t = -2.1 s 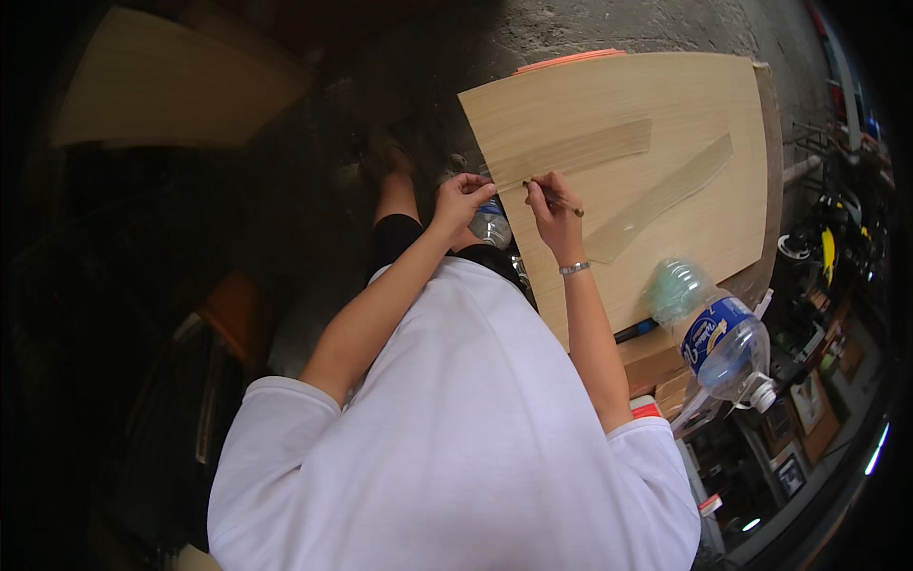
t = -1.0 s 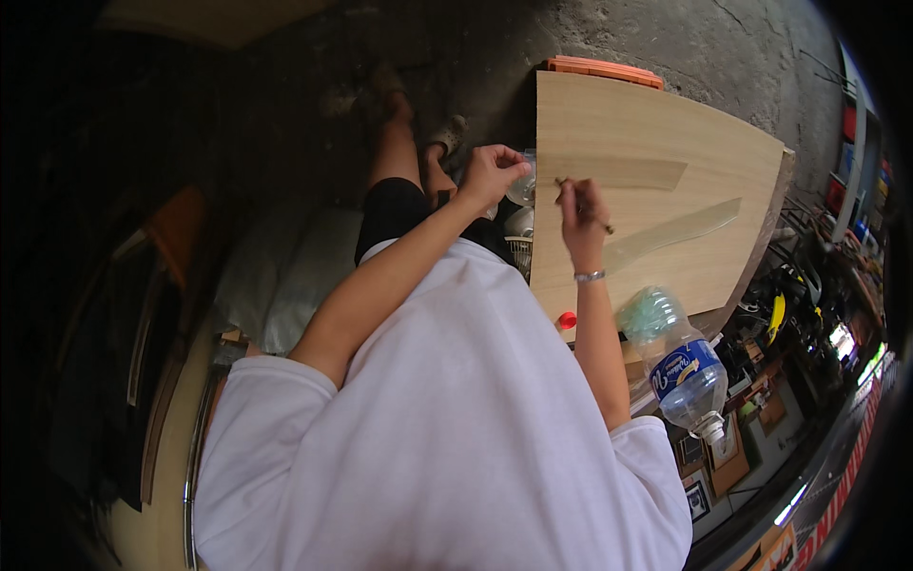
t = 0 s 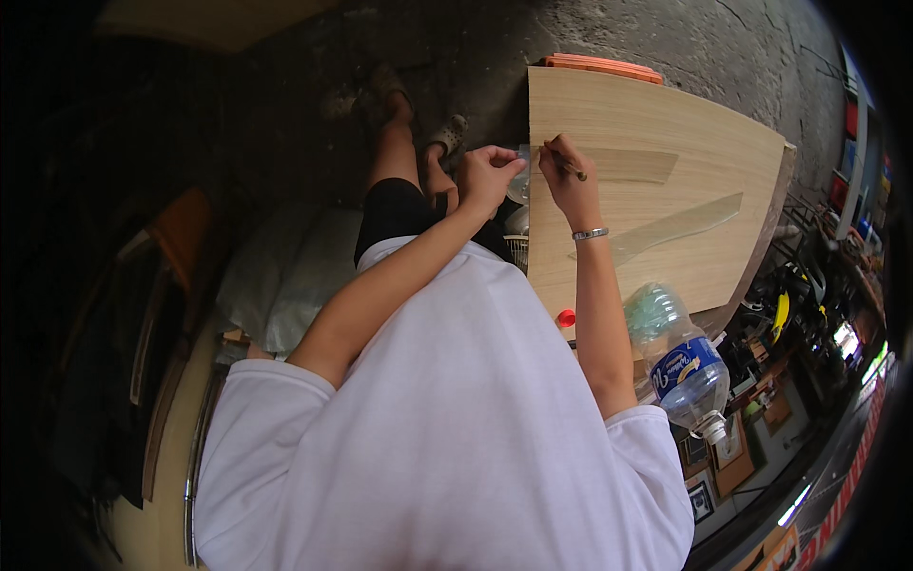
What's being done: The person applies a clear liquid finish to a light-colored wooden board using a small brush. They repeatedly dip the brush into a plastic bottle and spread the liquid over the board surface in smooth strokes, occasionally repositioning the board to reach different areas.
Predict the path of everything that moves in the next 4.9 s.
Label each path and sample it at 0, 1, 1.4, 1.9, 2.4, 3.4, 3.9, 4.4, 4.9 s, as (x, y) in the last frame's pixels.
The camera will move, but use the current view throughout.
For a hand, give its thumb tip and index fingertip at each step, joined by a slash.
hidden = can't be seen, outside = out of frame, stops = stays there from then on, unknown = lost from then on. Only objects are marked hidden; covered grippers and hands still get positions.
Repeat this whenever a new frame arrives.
pen-shaped metal glass cutter: (565, 163) (588, 177) (570, 168) (559, 206) (598, 164) (560, 194) (596, 165) (576, 163) (573, 205)
straight clear glass strip: (602, 164) (604, 170) (601, 166) (597, 163) (581, 163) (592, 162) (573, 163) (597, 161) (585, 161)
left hand: (521, 163)/(513, 160) (510, 173)/(506, 167) (525, 169)/(516, 164) (529, 167)/(522, 162) (493, 164)/(487, 158) (528, 164)/(522, 158) (498, 168)/(494, 163) (529, 163)/(521, 158) (529, 165)/(521, 159)
right hand: (544, 151)/(553, 152) (569, 158)/(568, 159) (549, 152)/(559, 155) (540, 192)/(547, 194) (581, 144)/(579, 144) (543, 184)/(548, 183) (579, 147)/(576, 146) (554, 151)/(560, 152) (550, 187)/(554, 190)

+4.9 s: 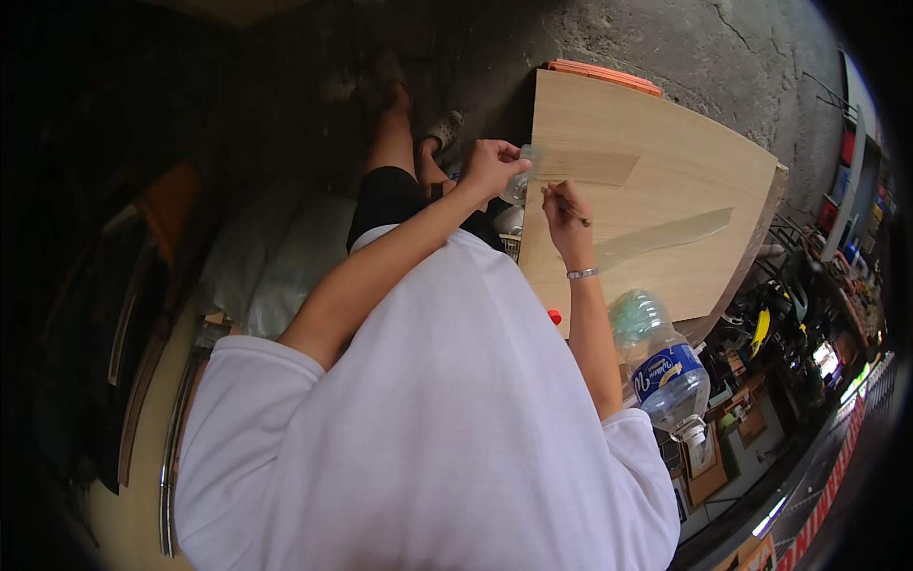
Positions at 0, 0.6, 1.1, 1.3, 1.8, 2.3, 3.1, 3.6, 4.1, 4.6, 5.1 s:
pen-shaped metal glass cutter: (568, 207) (596, 176) (575, 169) (571, 169) (585, 174) (586, 179) (558, 218) (582, 176) (585, 179) (585, 177) (574, 172)
straight clear glass strip: (582, 166) (564, 166) (573, 167) (573, 167) (549, 171) (553, 171) (559, 172) (536, 170) stops
left hand: (527, 166)/(520, 159) (516, 166)/(511, 159) (530, 166)/(520, 162) (529, 165)/(521, 163) (502, 174)/(493, 168) (521, 170)/(510, 166) (529, 174)/(521, 170) (497, 175)/(488, 167) (524, 179)/(515, 173) (526, 175)/(515, 171) (532, 178)/(523, 172)
right hand: (547, 188)/(550, 191) (582, 155)/(581, 155) (557, 155)/(563, 157) (553, 159)/(559, 160) (572, 155)/(570, 154) (565, 159)/(568, 160) (544, 199)/(549, 201) (569, 157)/(566, 156) (567, 163)/(570, 166) (562, 162)/(569, 164) (556, 161)/(564, 163)

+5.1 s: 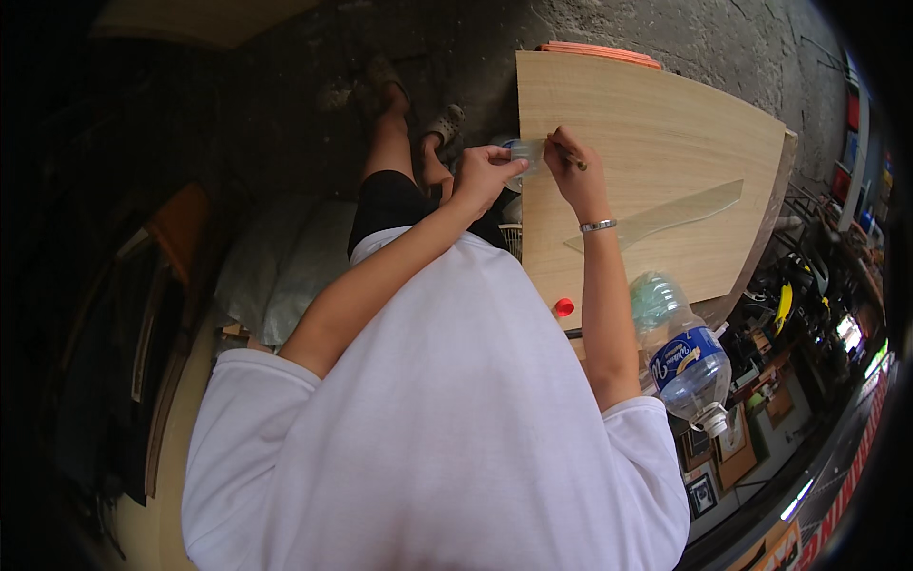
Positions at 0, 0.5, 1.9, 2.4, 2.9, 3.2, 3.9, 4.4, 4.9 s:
pen-shaped metal glass cutter: (569, 154) (583, 217) (664, 408) (663, 408) (606, 420) (606, 420) hidden hidden hidden
straight clear glass strip: (536, 156) (538, 156) (643, 259) (682, 369) (694, 388) hidden hidden hidden hidden
large plastic bottle with blue label: (682, 354) (682, 354) (696, 374) (695, 383) (696, 390) (696, 390) (695, 359) (685, 348) (684, 358)
left hand: (527, 165)/(518, 159) (523, 165)/(513, 158) (637, 264)/(629, 254) (680, 380)/(672, 362) (691, 401)/(684, 383) (698, 402)/(690, 378) (602, 213)/(590, 204) (494, 125)/(494, 120) (521, 151)/(522, 143)
right hand: (549, 144)/(557, 145) (567, 192)/(564, 196) (687, 396)/(678, 391) (687, 400)/(682, 389) (629, 416)/(630, 406) (630, 414)/(630, 403) (731, 404)/(729, 403) (725, 411)/(718, 409) (713, 415)/(718, 417)

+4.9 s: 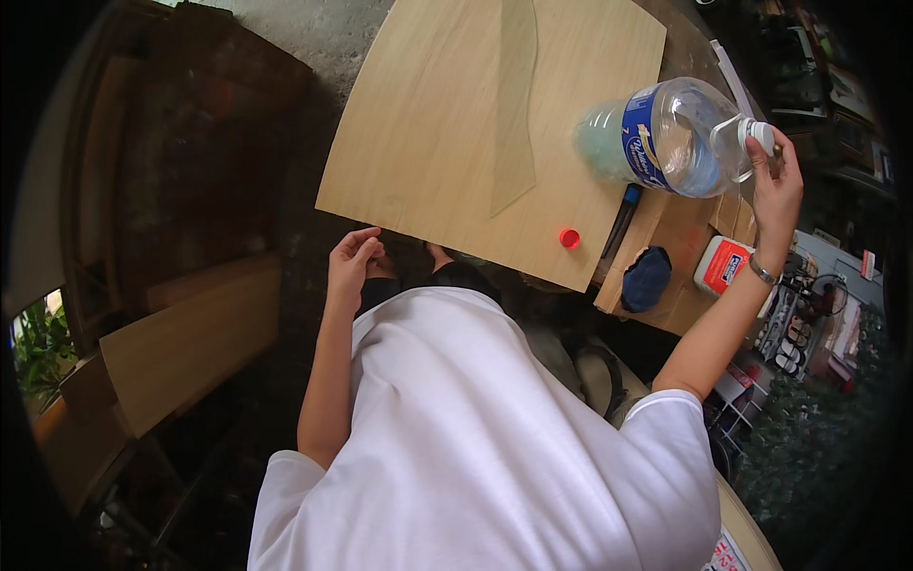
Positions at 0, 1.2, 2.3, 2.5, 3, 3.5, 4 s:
pen-shaped metal glass cutter: hidden (540, 176) (604, 251) (597, 248) (594, 248) (673, 303) (678, 302)
wavy-edged clear glass strip: (515, 100) (512, 94) (443, 151) stops
left hand: (376, 239)/(378, 231) (504, 193)/(479, 186) (391, 228)/(376, 217) (361, 247)/(344, 242) (368, 268)/(363, 267) (388, 246)/(385, 242) (393, 235)/(388, 230)
right hand: (752, 134)/(765, 124) (533, 176)/(529, 178) (590, 237)/(590, 240) (583, 235)/(583, 241) (584, 233)/(584, 239) (672, 284)/(668, 284) (677, 287)/(671, 283)

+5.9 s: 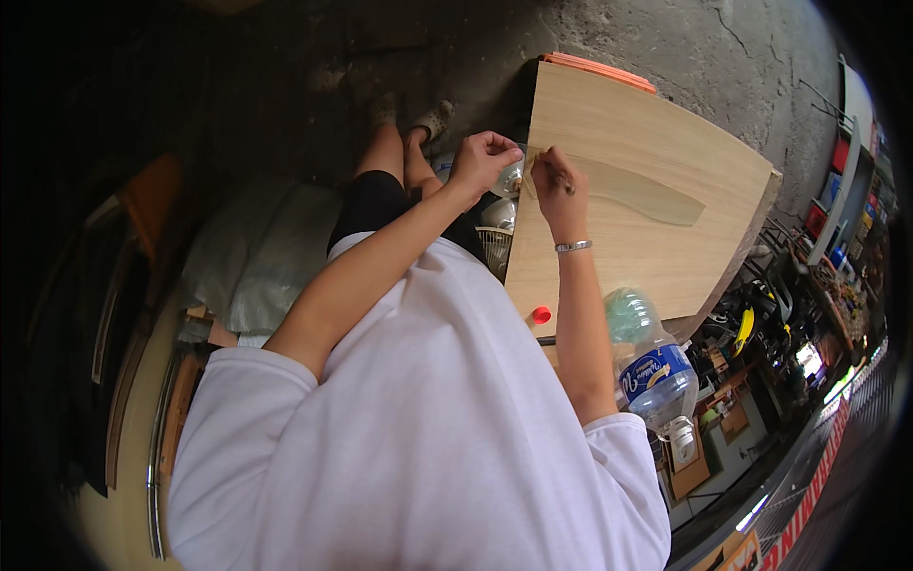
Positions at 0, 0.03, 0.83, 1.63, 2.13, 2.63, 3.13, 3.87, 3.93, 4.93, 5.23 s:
pen-shaped metal glass cutter: (559, 177) (558, 184) (588, 174) (578, 171) (566, 168) (591, 194) (592, 177) (571, 170) (571, 170) (590, 178) (592, 177)
stack of small glass pieces: hidden hidden (486, 151) (524, 157) (520, 158) (501, 162) (476, 156) (518, 160) (517, 160) (498, 162) (482, 162)
left hand: (521, 153)/(515, 150) (520, 153)/(515, 149) (483, 150)/(481, 145) (523, 158)/(516, 151) (523, 159)/(519, 153) (504, 161)/(499, 156) (477, 156)/(474, 151) (518, 162)/(512, 157) (519, 162)/(512, 156) (497, 164)/(492, 159) (485, 162)/(481, 157)
right hand: (537, 164)/(545, 168) (535, 173)/(542, 176) (581, 153)/(578, 148) (556, 156)/(558, 156) (546, 154)/(554, 158) (572, 175)/(576, 174) (576, 153)/(577, 152) (551, 156)/(556, 159) (551, 155)/(555, 159) (579, 155)/(574, 159) (578, 154)/(574, 156)

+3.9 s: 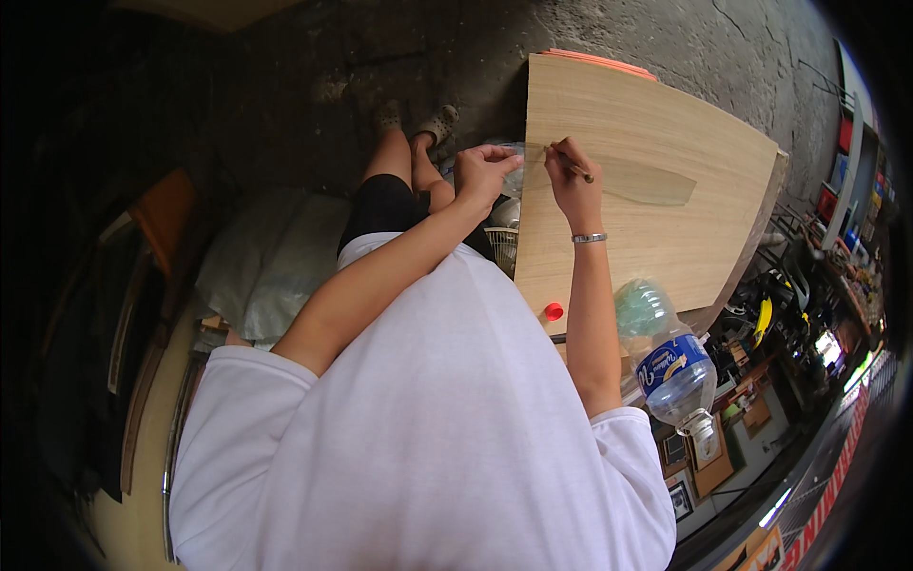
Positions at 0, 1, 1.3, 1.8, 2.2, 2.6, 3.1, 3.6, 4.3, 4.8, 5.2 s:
pen-shaped metal glass cutter: (572, 164) (593, 172) (595, 170) (577, 169) (572, 166) (560, 191) (592, 178) (554, 284) (504, 346) (508, 348) (516, 340)
wavy-edged clear glass strip: (611, 177) (609, 175) (609, 175) (607, 177) (606, 175) (605, 174) (606, 180) (621, 192) stops
stack of small glass pieces: (519, 158) (499, 162) (484, 163) (514, 159) (520, 161) (518, 162) (479, 168) (658, 290) (685, 388) hidden hidden
left hand: (521, 160)/(514, 156) (499, 164)/(494, 159) (487, 163)/(483, 158) (518, 161)/(510, 160) (521, 163)/(513, 160) (522, 166)/(515, 163) (481, 172)/(475, 167) (653, 299)/(648, 286) (675, 397)/(674, 384) (683, 406)/(681, 389) (625, 267)/(618, 255)
right hand: (551, 151)/(556, 154) (580, 149)/(575, 153) (579, 148)/(575, 151) (556, 152)/(560, 156) (549, 152)/(557, 154) (541, 177)/(549, 179) (580, 157)/(577, 157) (561, 264)/(554, 262) (517, 329)/(511, 325) (523, 331)/(516, 327) (528, 323)/(522, 320)

